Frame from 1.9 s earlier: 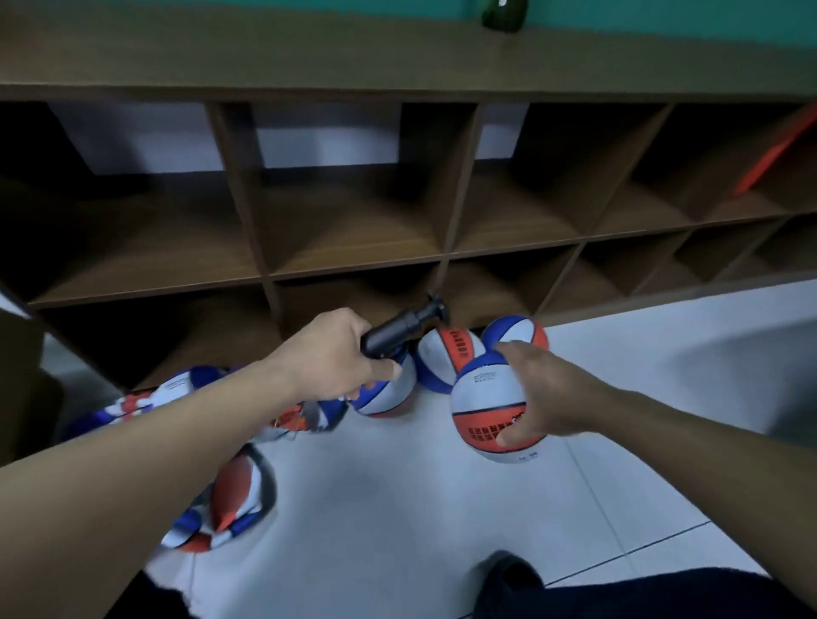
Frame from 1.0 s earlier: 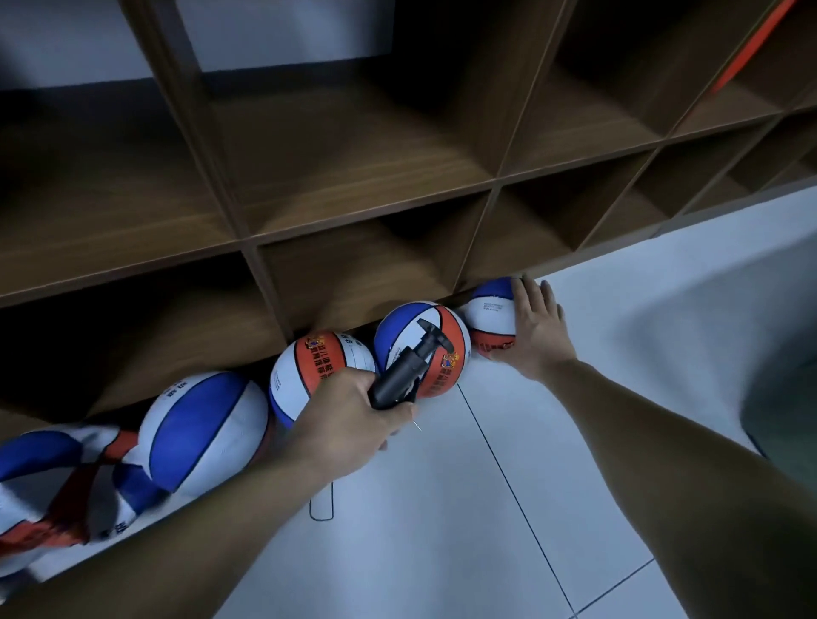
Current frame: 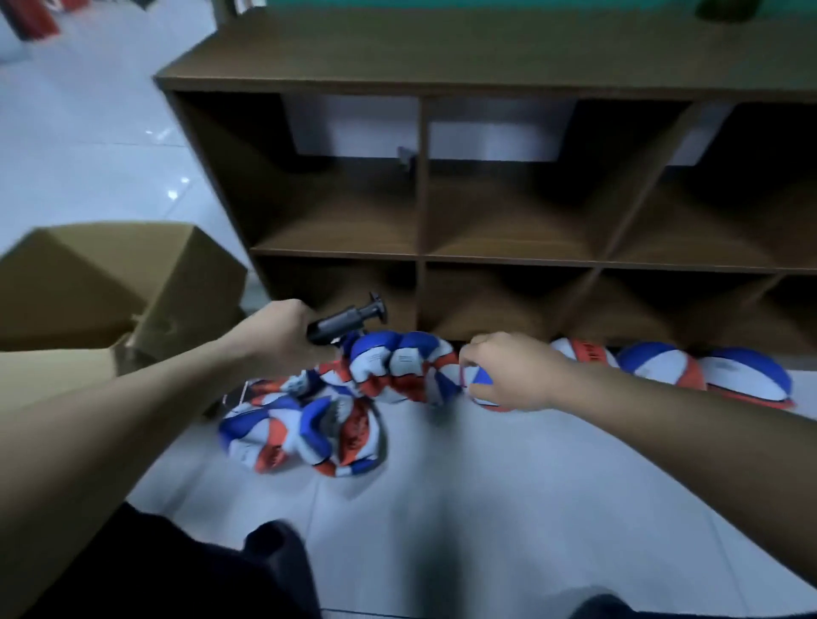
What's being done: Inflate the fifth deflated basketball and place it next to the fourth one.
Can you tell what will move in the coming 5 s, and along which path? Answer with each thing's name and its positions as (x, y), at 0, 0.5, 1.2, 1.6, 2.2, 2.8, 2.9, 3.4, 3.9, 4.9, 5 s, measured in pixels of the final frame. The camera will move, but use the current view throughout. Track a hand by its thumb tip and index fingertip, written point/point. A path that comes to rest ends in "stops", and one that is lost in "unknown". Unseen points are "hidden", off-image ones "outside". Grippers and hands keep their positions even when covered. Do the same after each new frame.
black hand pump: (340, 324) (293, 340) (335, 331) (336, 332) (368, 304) (388, 364) (386, 366) (388, 362) (389, 362) (403, 375) (405, 373)
deflated red, white and blue basketball: (428, 368) (428, 368) (414, 379) (417, 368) (416, 419) (406, 471) (407, 469) stops
left hand: (333, 356)/(301, 351) (291, 367)/(262, 366) (329, 355)/(306, 352) (330, 356)/(308, 352) (366, 331)/(346, 332) (389, 402)/(370, 403) (388, 405)/(370, 405) (393, 400)/(379, 401) (389, 399)/(378, 396) (397, 407)/(380, 410) (399, 408)/(381, 410)
right hand: (457, 392)/(464, 377) (403, 377)/(412, 328) (443, 372)/(409, 340) (442, 343)/(410, 327) (403, 411)/(416, 378) (391, 440)/(412, 430) (388, 443)/(411, 432) (390, 438)/(413, 427) (390, 439)/(410, 429) (387, 423)/(419, 437) (385, 422)/(420, 437)

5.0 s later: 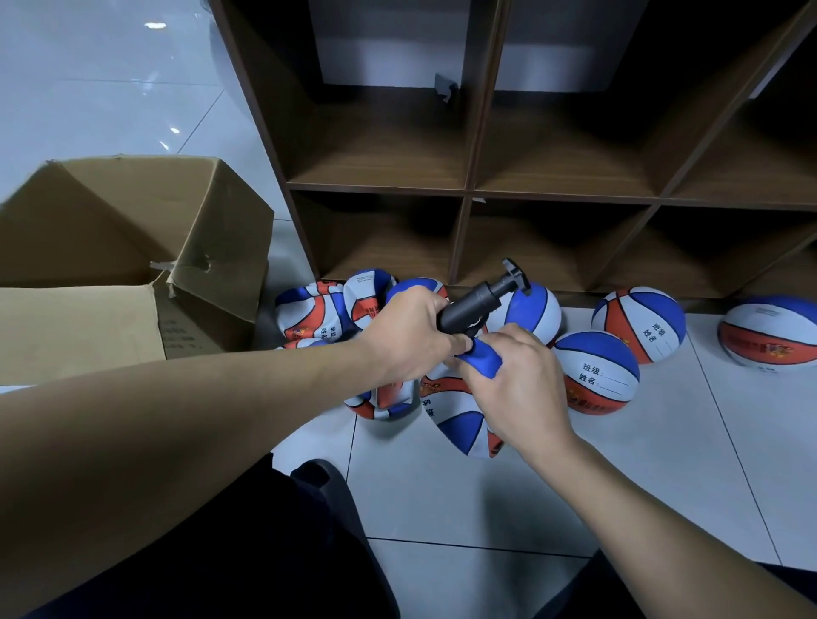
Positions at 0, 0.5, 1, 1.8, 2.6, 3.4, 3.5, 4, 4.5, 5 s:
black hand pump: (470, 306) (456, 294) (461, 321) (465, 328) (462, 353) (451, 342) (453, 345) (464, 358) (474, 347) (473, 354)
deflated red, white and blue basketball: (465, 400) (463, 404) (464, 431) (458, 454) (472, 445) (472, 412) stops
left hand: (463, 341)/(444, 344) (462, 323)/(448, 325) (448, 346)/(453, 342) (446, 354)/(438, 348) (442, 376)/(434, 374) (437, 357)/(429, 351) (437, 358)/(431, 352) (449, 368)/(436, 362) (456, 357)/(437, 356) (462, 360)/(445, 358)
right hand: (450, 355)/(485, 371) (455, 365)/(486, 376) (452, 380)/(479, 386) (450, 383)/(489, 403) (456, 405)/(490, 409) (494, 378)/(493, 374) (509, 350)/(501, 363) (503, 328)/(508, 364) (558, 332)/(560, 354) (516, 326)/(510, 358)

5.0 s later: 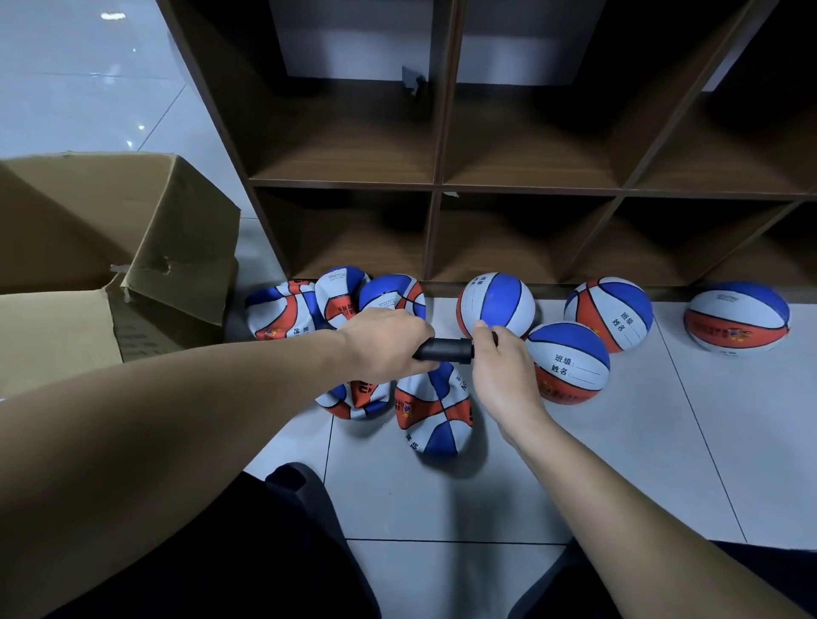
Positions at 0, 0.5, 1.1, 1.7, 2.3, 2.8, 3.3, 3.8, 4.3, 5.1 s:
left hand: (433, 356)/(416, 355) (415, 347)/(400, 348) (439, 355)/(418, 357) (417, 349)/(403, 349) (437, 355)/(414, 355) (422, 356)/(406, 355) (423, 357)/(406, 358) (445, 367)/(425, 367) (415, 351)/(399, 348) (441, 362)/(419, 360)
right hand: (484, 320)/(480, 353) (544, 334)/(544, 350) (492, 331)/(483, 354) (548, 328)/(542, 345) (495, 322)/(494, 352) (521, 332)/(524, 357) (524, 335)/(528, 354) (491, 327)/(486, 354) (548, 326)/(548, 339) (489, 328)/(486, 354)

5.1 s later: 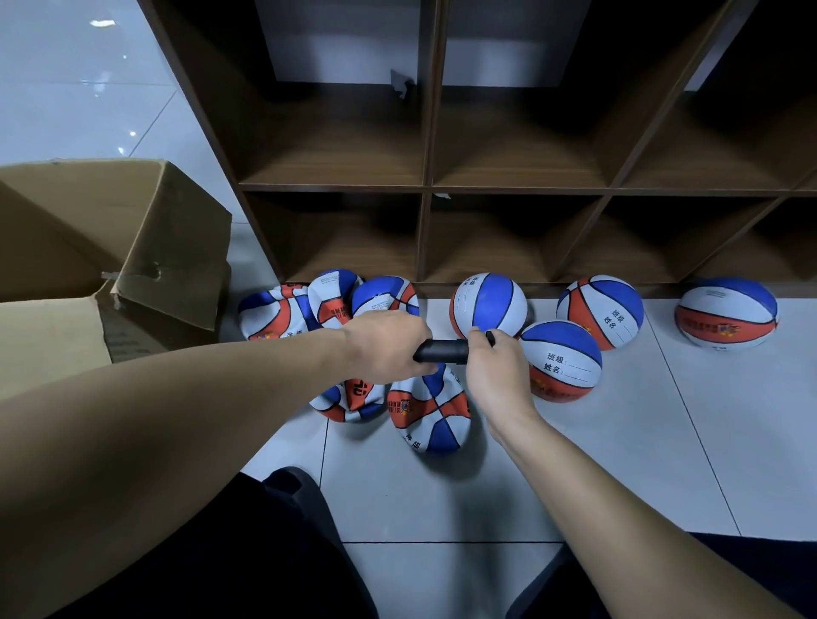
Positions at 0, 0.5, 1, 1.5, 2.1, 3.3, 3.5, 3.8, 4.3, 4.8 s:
black hand pump: (442, 351) (429, 332) (439, 345) (444, 345) (429, 347) (432, 340) (438, 339) (444, 345) (441, 338) (439, 340)
left hand: (433, 362)/(411, 361) (405, 348)/(389, 346) (424, 358)/(401, 360) (430, 361)/(407, 359) (405, 356)/(391, 357) (404, 348)/(393, 347) (415, 347)/(397, 347) (426, 352)/(411, 355) (413, 348)/(397, 345) (415, 348)/(398, 347)
right hand: (479, 327)/(477, 353) (536, 317)/(522, 329) (496, 328)/(496, 351) (494, 327)/(493, 354) (513, 328)/(507, 352) (527, 332)/(521, 351) (513, 322)/(504, 344) (491, 322)/(486, 350) (516, 321)/(512, 347) (510, 326)/(509, 349)

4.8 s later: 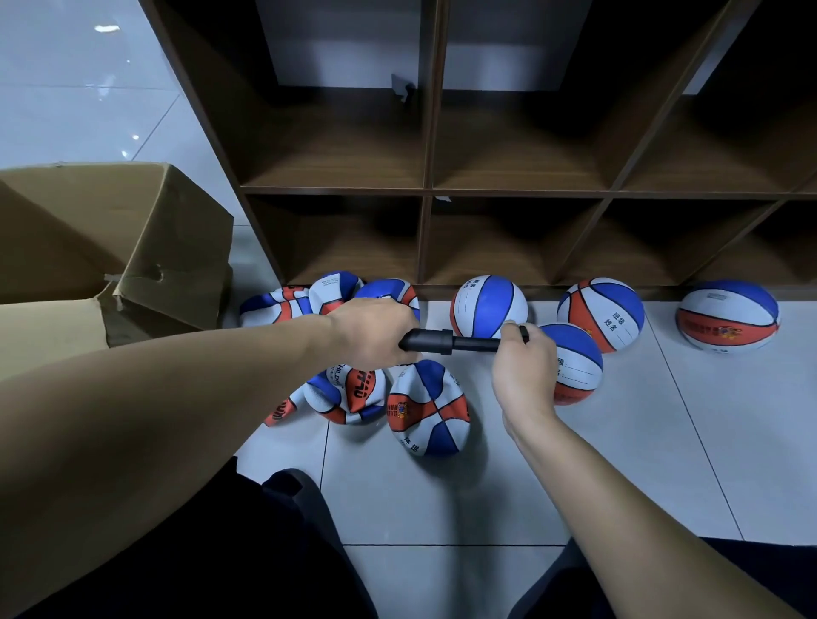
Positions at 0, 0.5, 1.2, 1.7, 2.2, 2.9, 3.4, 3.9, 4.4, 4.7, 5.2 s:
left hand: (415, 350)/(398, 349) (431, 355)/(413, 354) (403, 348)/(387, 348) (421, 359)/(403, 356) (398, 350)/(384, 346) (430, 357)/(412, 354) (421, 353)/(402, 347) (411, 355)/(392, 351) (437, 363)/(414, 358) (426, 359)/(407, 352) (412, 356)/(393, 351)
right hand: (510, 328)/(509, 351) (484, 319)/(481, 349) (509, 325)/(514, 349) (466, 327)/(463, 357) (534, 334)/(532, 352) (493, 330)/(488, 354) (519, 329)/(516, 350) (511, 335)/(507, 356) (485, 331)/(478, 356) (495, 327)/(491, 353) (512, 334)/(509, 353)

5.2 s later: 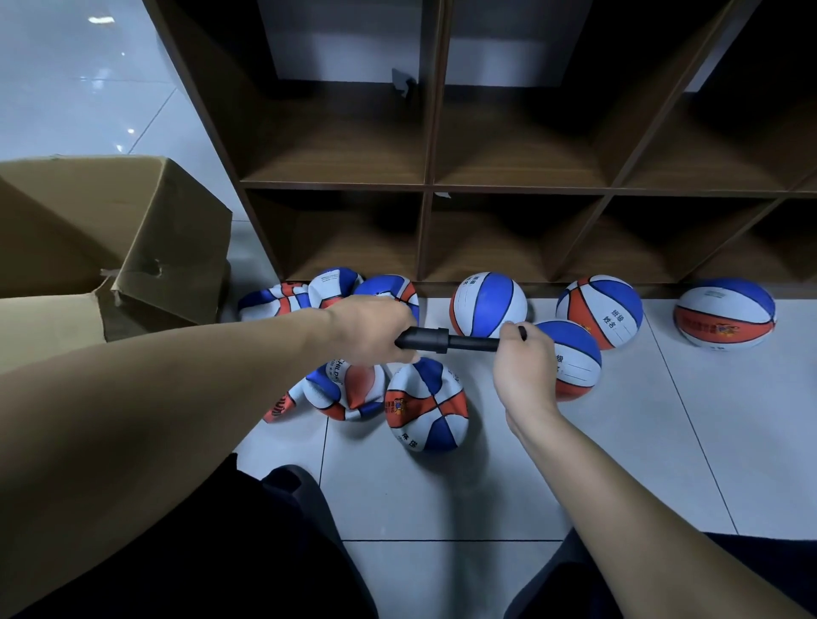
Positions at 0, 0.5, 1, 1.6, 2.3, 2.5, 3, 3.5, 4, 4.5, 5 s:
black hand pump: (435, 340) (445, 346) (429, 321) (442, 333) (450, 330) (433, 327) (444, 335) (447, 335) (446, 332) (449, 339) (433, 326)
left hand: (413, 352)/(394, 347) (436, 360)/(417, 353) (404, 342)/(393, 338) (418, 346)/(397, 345) (427, 343)/(408, 340) (402, 345)/(395, 340) (422, 344)/(402, 344) (430, 345)/(412, 344) (417, 339)/(400, 339) (437, 347)/(415, 347) (407, 339)/(390, 336)
right hand: (512, 331)/(510, 350) (483, 323)/(473, 346) (533, 312)/(523, 331) (515, 319)/(513, 339) (505, 313)/(504, 339) (543, 318)/(533, 337) (502, 315)/(502, 344) (494, 319)/(490, 344) (530, 326)/(529, 343) (492, 323)/(488, 346) (541, 324)/(542, 336)

